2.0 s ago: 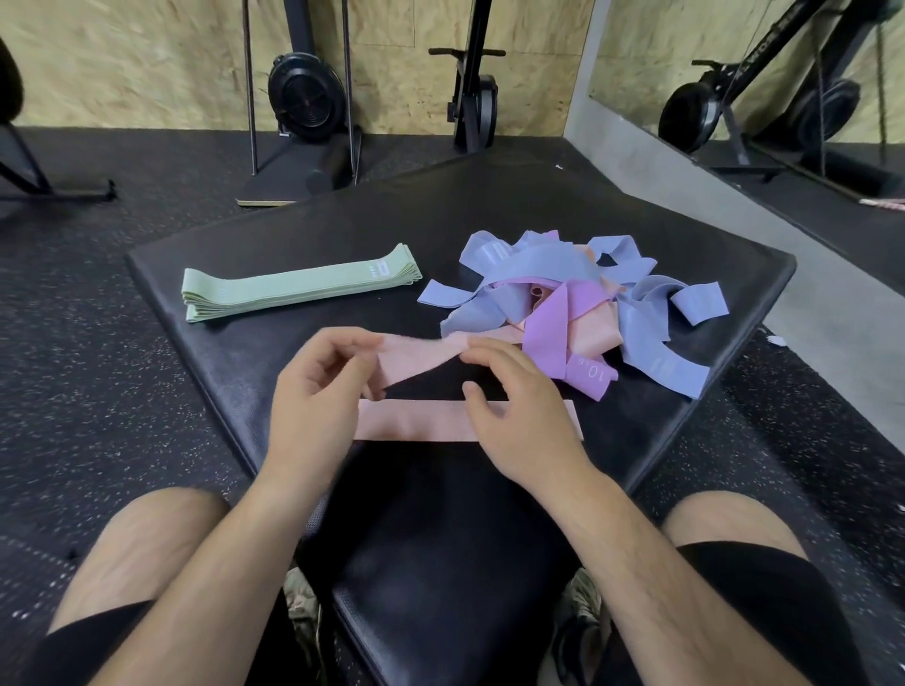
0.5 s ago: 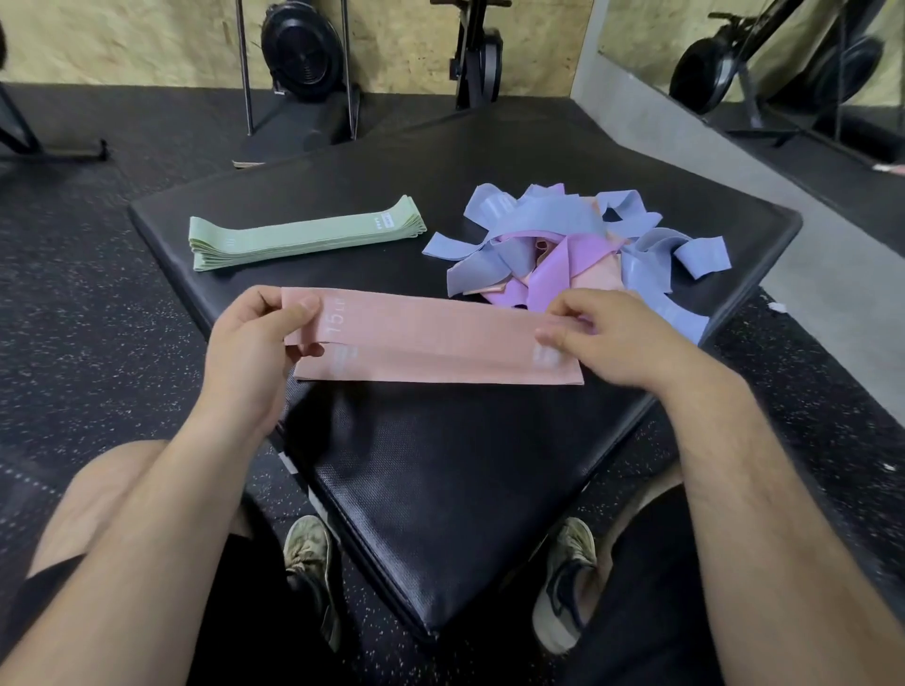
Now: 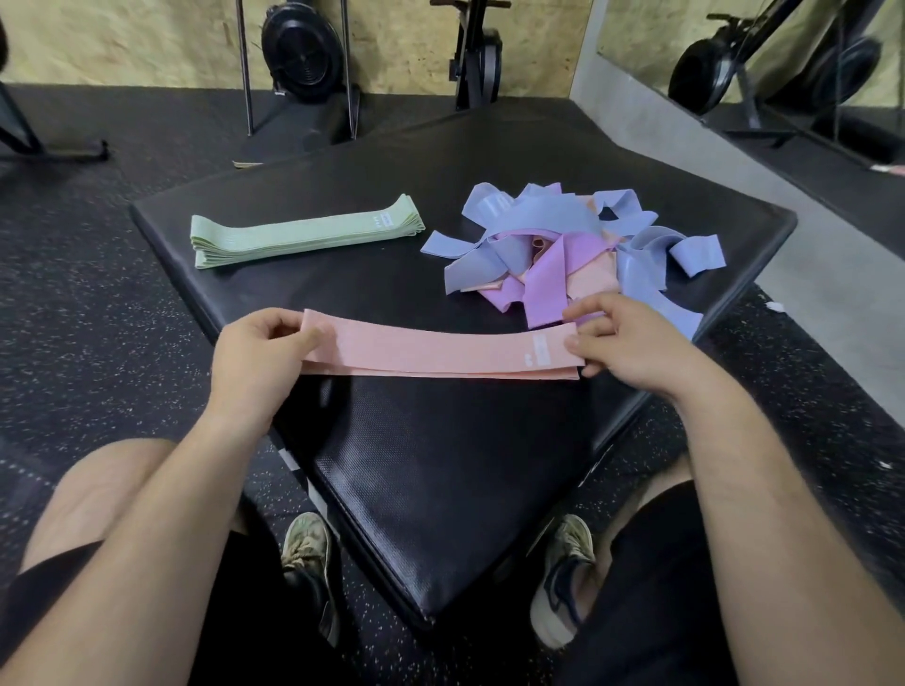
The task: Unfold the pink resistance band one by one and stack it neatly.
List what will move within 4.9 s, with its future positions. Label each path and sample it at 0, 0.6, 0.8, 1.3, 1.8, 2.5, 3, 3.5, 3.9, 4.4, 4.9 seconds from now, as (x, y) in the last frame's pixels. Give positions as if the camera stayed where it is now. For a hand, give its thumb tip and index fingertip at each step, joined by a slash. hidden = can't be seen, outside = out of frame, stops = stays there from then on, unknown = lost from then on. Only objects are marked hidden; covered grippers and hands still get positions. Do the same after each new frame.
pink resistance band: (441, 351) (440, 357) (440, 360) (446, 357) (373, 342) stops
pink resistance band: (593, 277) (593, 277) (593, 277) (593, 277) (593, 277) (561, 285) (501, 278) (503, 303) (503, 313) (491, 346) (471, 306)
purple resistance band: (549, 279) (549, 279) (549, 279) (549, 279) (549, 279) (569, 248) (552, 252) (503, 229) (496, 263) (487, 305) (479, 344)
left hand: (325, 323)/(320, 329) (307, 332)/(309, 329) (309, 338)/(310, 332) (326, 337)/(331, 338) (521, 330)/(533, 316) (537, 329)/(533, 280) (484, 287)/(502, 286) (466, 325)/(481, 305) (494, 338)/(497, 295) (478, 332)/(496, 322) (437, 294)/(451, 290)
right hand: (569, 344)/(565, 321) (559, 354)/(555, 349) (559, 358)/(552, 354) (565, 328)/(560, 341) (598, 291)/(595, 279) (578, 284)/(577, 266) (528, 305)/(524, 266) (552, 287)/(532, 263) (523, 302)/(523, 274) (527, 340)/(508, 318) (512, 317)/(504, 279)

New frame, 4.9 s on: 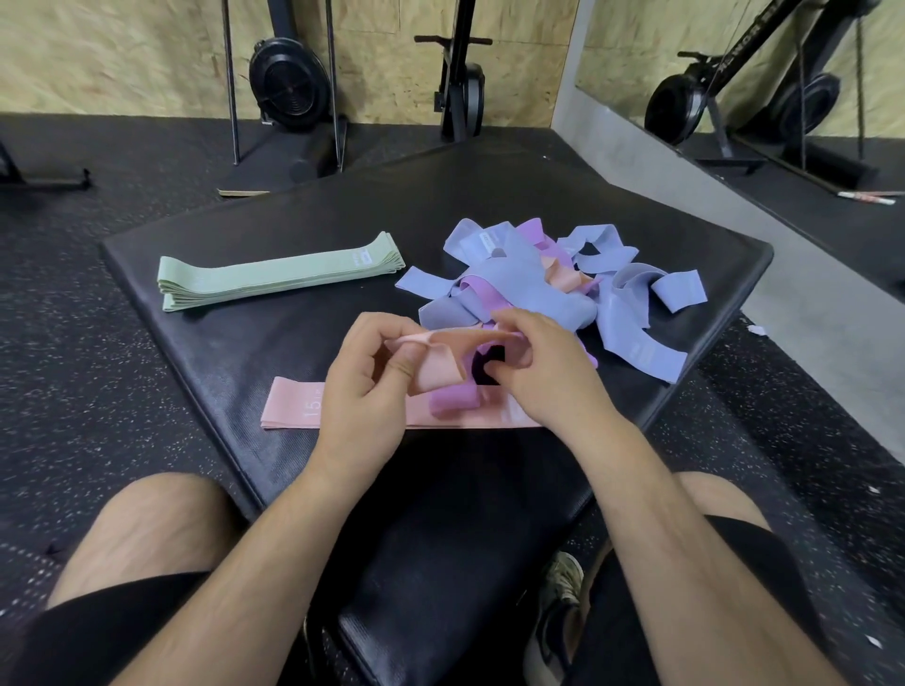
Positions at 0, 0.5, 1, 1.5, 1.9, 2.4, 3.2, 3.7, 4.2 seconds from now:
pink resistance band: (450, 354) (354, 353) (411, 376) (436, 388) (435, 407) (428, 425) (444, 418) (434, 391) (427, 387)
purple resistance band: (457, 397) (467, 354) (547, 305) (586, 328) stops
left hand: (413, 345)/(426, 342) (273, 286)/(273, 285) (389, 315)/(402, 305) (420, 340)/(428, 323) (437, 363)/(449, 343) (429, 405)/(425, 384) (403, 361)/(398, 323) (338, 326)/(342, 324) (284, 322)/(289, 328)
right hand: (494, 361)/(484, 322) (506, 320)/(501, 337) (551, 269)/(544, 250) (513, 325)/(491, 316) (461, 343)/(438, 318) (465, 348)/(443, 326) (417, 361)/(420, 351) (434, 402)/(447, 408) (505, 429)/(503, 416)

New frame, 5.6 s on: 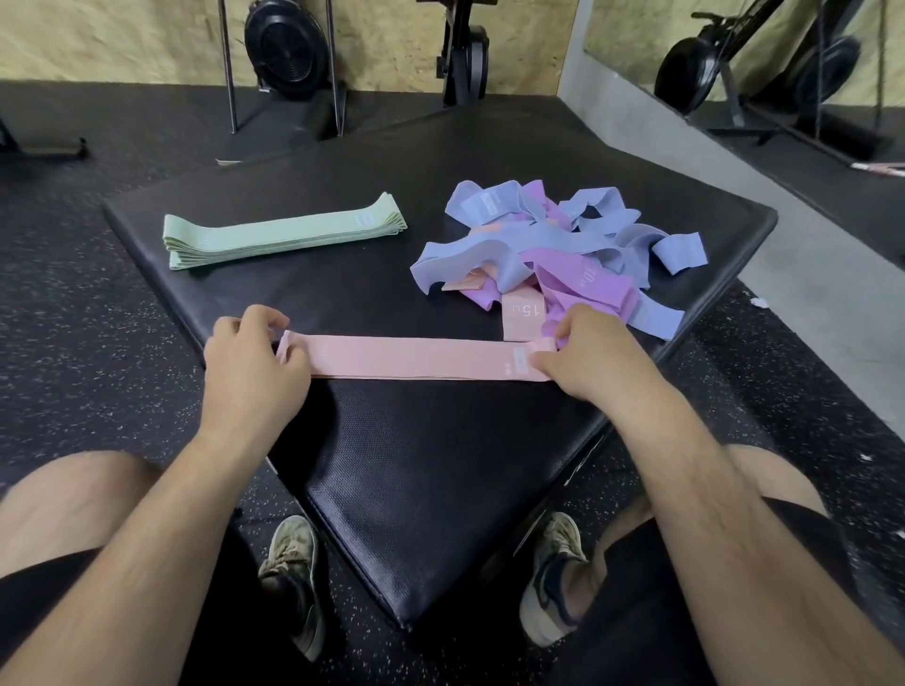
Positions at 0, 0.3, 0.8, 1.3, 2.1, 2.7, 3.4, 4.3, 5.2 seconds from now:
pink resistance band: (417, 358) (421, 359) (413, 384) (398, 361) (397, 375) (409, 363) stops
pink resistance band: (523, 311) (523, 311) (523, 311) (523, 311) (523, 311) (520, 307) (450, 301) (390, 279) (412, 351)
left hand: (290, 342)/(287, 327) (296, 333)/(291, 318) (289, 354)/(278, 327) (270, 359)/(272, 333) (271, 371)/(279, 370) (476, 363)/(485, 355) (419, 291)/(440, 294) (295, 276)/(313, 277) (286, 328)/(289, 332)
right hand: (540, 355)/(552, 333) (545, 360)/(558, 361) (544, 375)/(543, 338) (536, 360)/(527, 342) (530, 372)/(534, 365) (526, 326)/(527, 324) (473, 289)/(447, 264) (460, 259)/(446, 255) (518, 341)/(514, 333)

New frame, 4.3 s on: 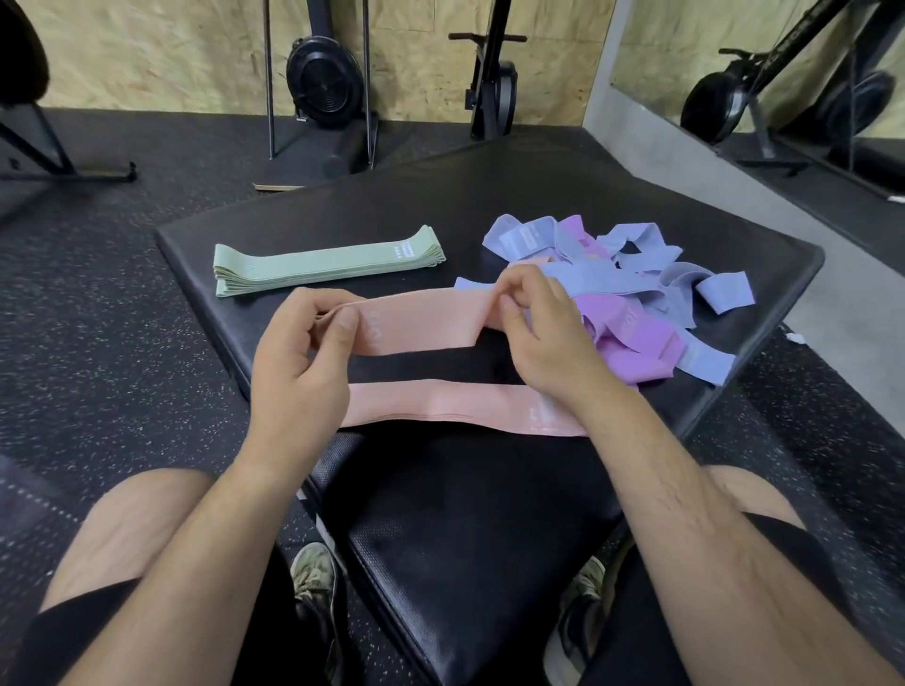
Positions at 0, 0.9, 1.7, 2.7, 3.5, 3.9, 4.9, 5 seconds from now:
pink resistance band: (438, 318) (454, 389) (449, 399) (444, 405) (419, 401) (410, 401) (429, 401) (436, 400)
left hand: (347, 314)/(365, 316) (330, 362)/(333, 366) (420, 398)/(416, 373) (426, 430)/(439, 375) (346, 429)/(363, 379) (365, 420)/(363, 400) (410, 394)/(412, 390) (426, 414)/(429, 391)
right hand: (506, 298)/(493, 294) (563, 383)/(559, 373) (555, 399)/(578, 375) (459, 433)/(448, 387) (406, 415)/(395, 388) (409, 419)/(400, 403) (444, 407)/(445, 402) (438, 413)/(439, 403)

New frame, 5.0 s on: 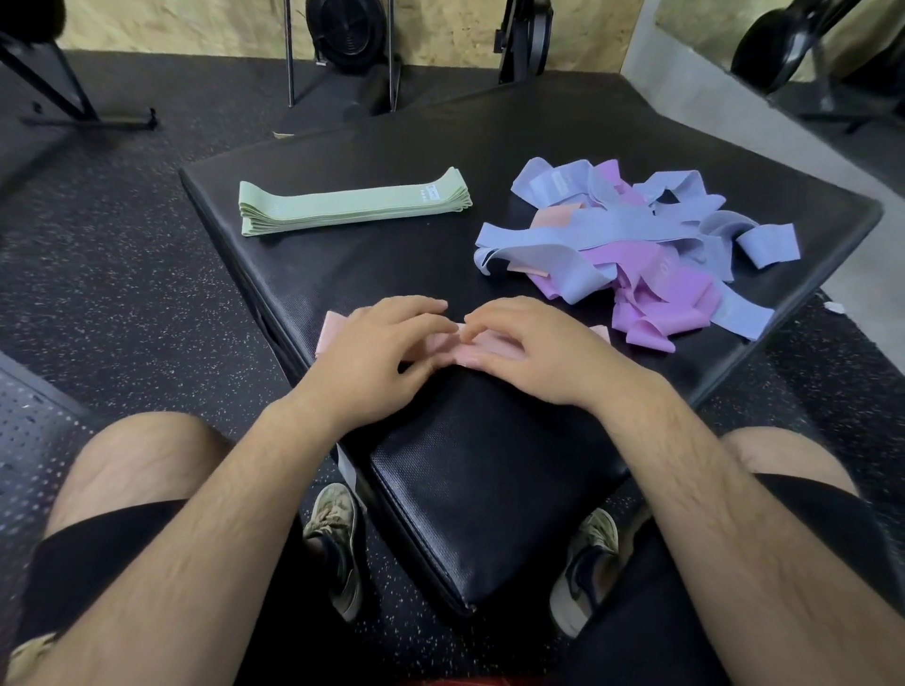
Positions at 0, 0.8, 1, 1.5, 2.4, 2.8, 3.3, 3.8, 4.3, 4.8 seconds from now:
pink resistance band: hidden hidden hidden (519, 240) (499, 200) (486, 201) (476, 176) (447, 198) (399, 207) (398, 221)
left hand: (450, 354)/(453, 334) (514, 285)/(528, 271) (510, 277)/(526, 256) (500, 235)/(507, 238) (452, 178)/(462, 174) (413, 162)/(437, 150) (358, 152)/(376, 145) (327, 158)/(343, 156) (245, 178)/(261, 169) (246, 218)/(255, 210)
right hand: (461, 354)/(462, 345) (527, 287)/(521, 282) (525, 268)/(522, 273) (533, 255)/(521, 238) (501, 250)/(511, 201) (550, 236)/(538, 240) (550, 179)/(533, 167) (536, 223)/(549, 224) (504, 220)/(506, 226) (509, 217)/(505, 220)

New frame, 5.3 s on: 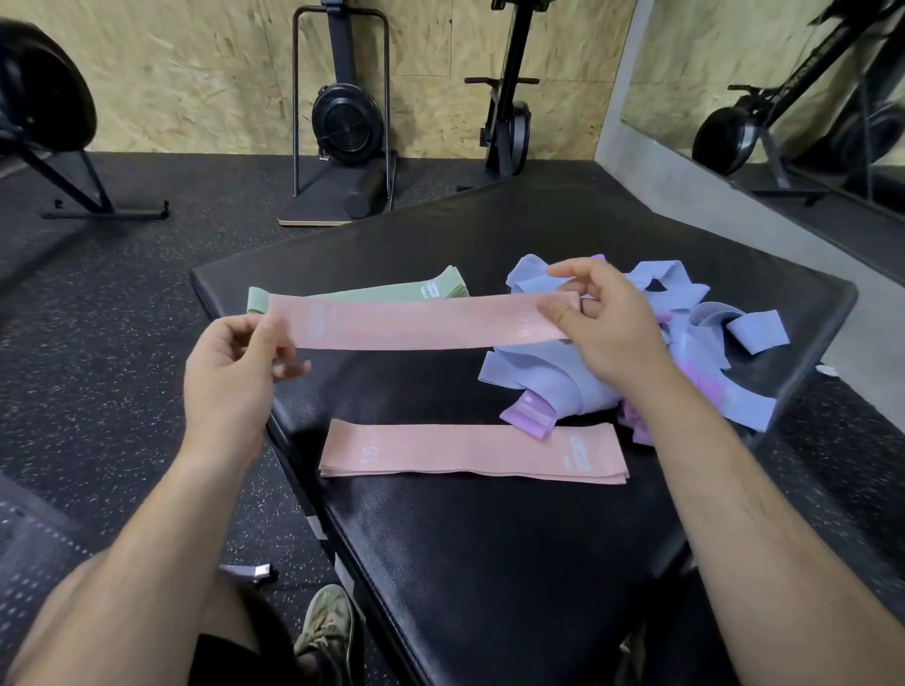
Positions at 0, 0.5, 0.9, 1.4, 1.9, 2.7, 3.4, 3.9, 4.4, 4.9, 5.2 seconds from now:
pink resistance band: (421, 322) (470, 427) (476, 448) (473, 447) (480, 445) (490, 477) (457, 477) (542, 494) (547, 490) (509, 492) (509, 492)
left hand: (271, 313)/(274, 327) (316, 394)/(315, 363) (342, 422)/(343, 414) (356, 447)/(355, 419) (345, 439)/(342, 429) (358, 452)/(350, 453) (596, 521)/(596, 451) (571, 449)/(550, 458) (544, 447)/(526, 451) (621, 368)/(617, 348) (610, 304)/(613, 302)
right hand: (547, 297)/(549, 274) (605, 409)/(597, 403) (605, 445)/(600, 442) (602, 457)/(620, 449) (619, 454)/(623, 444) (628, 483)/(615, 453) (616, 527)/(594, 459) (597, 488)/(583, 453) (591, 515)/(567, 451) (641, 364)/(626, 346) (647, 326)/(633, 312)

